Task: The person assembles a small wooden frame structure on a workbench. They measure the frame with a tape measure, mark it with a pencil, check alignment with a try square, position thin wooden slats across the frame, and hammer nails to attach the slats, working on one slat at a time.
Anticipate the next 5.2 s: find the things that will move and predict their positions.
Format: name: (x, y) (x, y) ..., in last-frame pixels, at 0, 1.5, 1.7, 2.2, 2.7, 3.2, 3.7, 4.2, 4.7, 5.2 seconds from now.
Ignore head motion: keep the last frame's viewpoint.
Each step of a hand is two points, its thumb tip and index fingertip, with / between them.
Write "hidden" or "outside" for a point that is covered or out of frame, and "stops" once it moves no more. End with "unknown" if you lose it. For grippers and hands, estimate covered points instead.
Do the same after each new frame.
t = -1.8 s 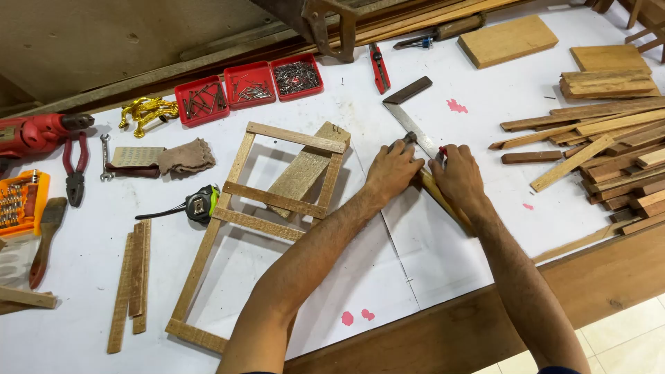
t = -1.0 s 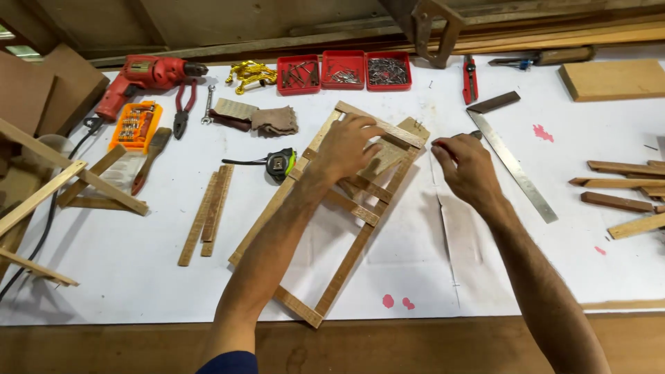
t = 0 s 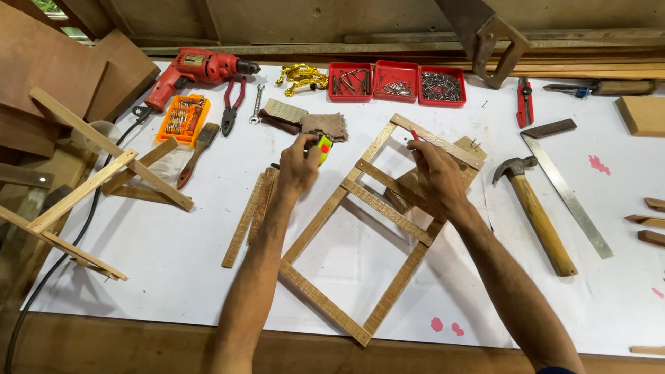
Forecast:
green and black tape measure: (318, 149) (295, 211) (295, 217) (295, 220) (299, 217) (302, 215) (314, 200) stops
red pencil: (416, 137) (354, 136) (352, 140) (353, 139) (354, 141) (356, 141) (361, 134) (370, 128) (375, 131) (380, 135)
left hand: (317, 149)/(316, 142) (316, 192)/(312, 200) (322, 195)/(313, 204) (320, 197)/(313, 208) (323, 192)/(319, 204) (325, 191)/(323, 195) (335, 174)/(332, 179) (337, 173)/(333, 178) stops
right hand: (413, 154)/(410, 146) (357, 153)/(355, 148) (354, 160)/(352, 154) (351, 158)/(352, 151) (352, 158)/(352, 151) (353, 157)/(354, 150) (360, 154)/(357, 146) (362, 150)/(361, 140) (368, 142)/(364, 137) (390, 127)/(381, 132)

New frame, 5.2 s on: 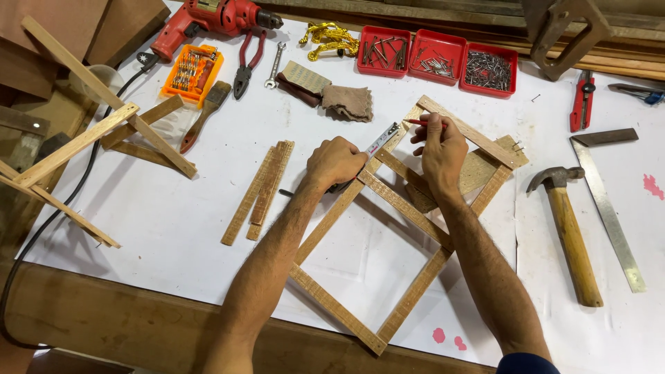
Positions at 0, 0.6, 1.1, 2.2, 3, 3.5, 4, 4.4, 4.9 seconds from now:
wooden ladder-like frame: (402, 212) (402, 212) (402, 212) (402, 212) (402, 212) (393, 214) (401, 216) (402, 214) (391, 188)
green and black tape measure: (337, 185) (337, 186) (338, 186) (348, 218) (569, 252) (564, 232) (517, 195) (522, 193) (544, 212)
red pencil: (420, 123) (416, 130) (414, 129) (431, 192) (596, 258) (591, 243) (542, 200) (548, 197) (574, 223)
left hand: (366, 159)/(361, 163) (366, 160)/(359, 168) (365, 161)/(359, 168) (365, 196)/(364, 184) (575, 229)/(559, 216) (498, 213)/(495, 183) (491, 208)/(495, 185) (494, 207)/(496, 188) (486, 238)/(487, 216)
right hand: (433, 115)/(421, 119) (427, 118)/(417, 128) (425, 118)/(417, 127) (406, 186)/(405, 184) (559, 268)/(584, 234) (553, 241)/(578, 207) (513, 206)/(530, 169) (511, 206)/(538, 171) (536, 223)/(559, 186)

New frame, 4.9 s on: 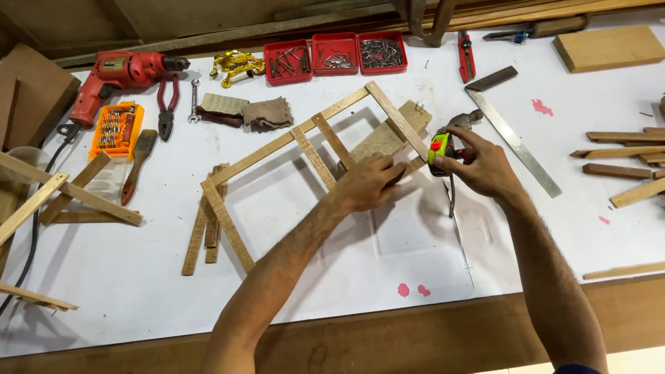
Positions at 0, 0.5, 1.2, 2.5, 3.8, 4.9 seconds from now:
green and black tape measure: (442, 153) (413, 190) (415, 165) (409, 127) stops
red pencil: (464, 154) hidden hidden hidden (418, 156) (462, 132)
left hand: (408, 189)/(404, 172) (397, 192)/(399, 175) (369, 193)/(363, 189) (372, 186)/(396, 151) stops
right hand: (437, 163)/(447, 129) (416, 202)/(402, 172) (408, 171)/(412, 154) (402, 135)/(414, 110) (404, 162)/(404, 156) (442, 124)/(434, 114)

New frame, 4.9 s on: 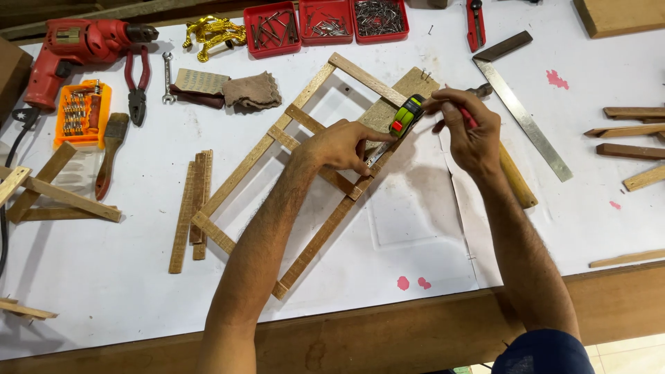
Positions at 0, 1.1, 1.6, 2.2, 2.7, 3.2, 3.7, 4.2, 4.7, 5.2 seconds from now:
wooden ladder-like frame: (312, 166) (312, 166) (312, 166) (312, 166) (312, 166) (312, 166) (312, 166) (318, 178) (328, 187) (344, 197)
green and black tape measure: (407, 114) (538, 140) (591, 123) (561, 115) (573, 113) (555, 111) stops
red pencil: (465, 115) (600, 140) (642, 132) (612, 121) (616, 147) (620, 176) (523, 163) (433, 150) (429, 145) (428, 158)
steel try square with dark handle: (513, 106) (513, 106) (523, 89) (517, 91) (518, 84) (572, 130) (517, 118) (367, 105) (363, 104) (370, 133)
left hand: (365, 179)/(393, 141) (525, 152)/(531, 136) (548, 144)/(564, 126) (540, 140)/(551, 120) (547, 132)/(563, 128) (562, 122)/(574, 113) (521, 133)/(513, 107) (307, 86)/(286, 72) (325, 109)/(315, 102) (357, 138)/(338, 92)
right hand: (443, 106)/(434, 95) (564, 156)/(573, 132) (590, 134)/(631, 122) (584, 134)/(597, 115) (549, 152)/(580, 136) (594, 170)/(604, 170) (556, 158)/(561, 154) (408, 154)/(412, 150) (406, 154)/(414, 147) (413, 178)/(417, 171)

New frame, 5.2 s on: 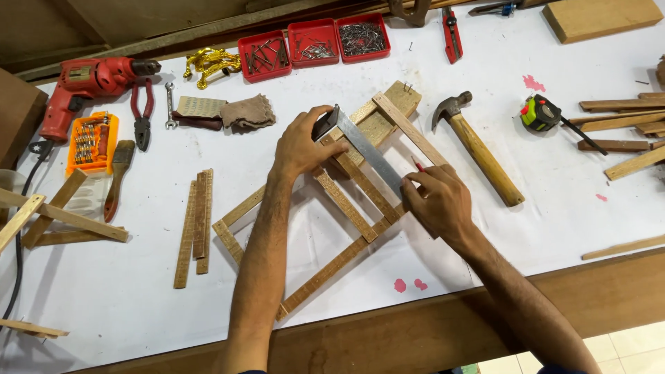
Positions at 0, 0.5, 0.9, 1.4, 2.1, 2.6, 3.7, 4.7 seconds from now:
red pencil: (419, 165) (442, 135) (436, 136) (436, 135) (435, 136) (436, 136) (360, 131) hidden
steel try square with dark handle: (362, 145) (378, 160) (379, 155) (380, 153) (381, 154) (381, 153) (349, 119) (352, 119)
left hand: (350, 150)/(329, 109) (347, 143)/(330, 115) (356, 157)/(331, 109) (357, 156)/(331, 107) (359, 157)/(335, 108) (358, 159)/(335, 108) (360, 159)/(334, 111) (356, 165)/(337, 112)
right hand: (406, 184)/(409, 178) (411, 166)/(431, 132) (404, 173)/(422, 136) (405, 168)/(423, 135) (407, 169)/(423, 135) (407, 170)/(423, 136) (351, 136)/(355, 130) (353, 137)/(364, 139)

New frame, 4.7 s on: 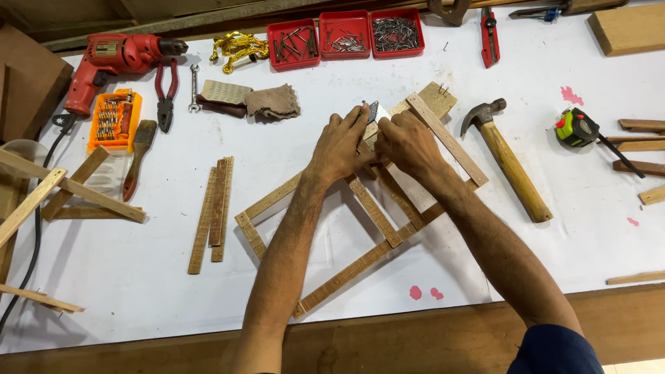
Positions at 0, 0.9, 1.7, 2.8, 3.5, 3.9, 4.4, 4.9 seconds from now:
red pencil: hidden (424, 156) (429, 160) (443, 178) (439, 176) (439, 177) (458, 192) (455, 199)
steel try square with dark handle: (379, 115) (401, 139) (405, 143) (407, 151) stops
left hand: (378, 162)/(364, 107) (386, 155)/(387, 126) (383, 148)/(399, 138) (384, 153)/(397, 141) stops
right hand: (378, 134)/(389, 136) (417, 175)/(415, 166) (420, 177)/(417, 163) (424, 180)/(423, 159) (424, 180)/(420, 161) (422, 180)/(420, 162) (442, 197)/(441, 190) (442, 201)/(444, 197)

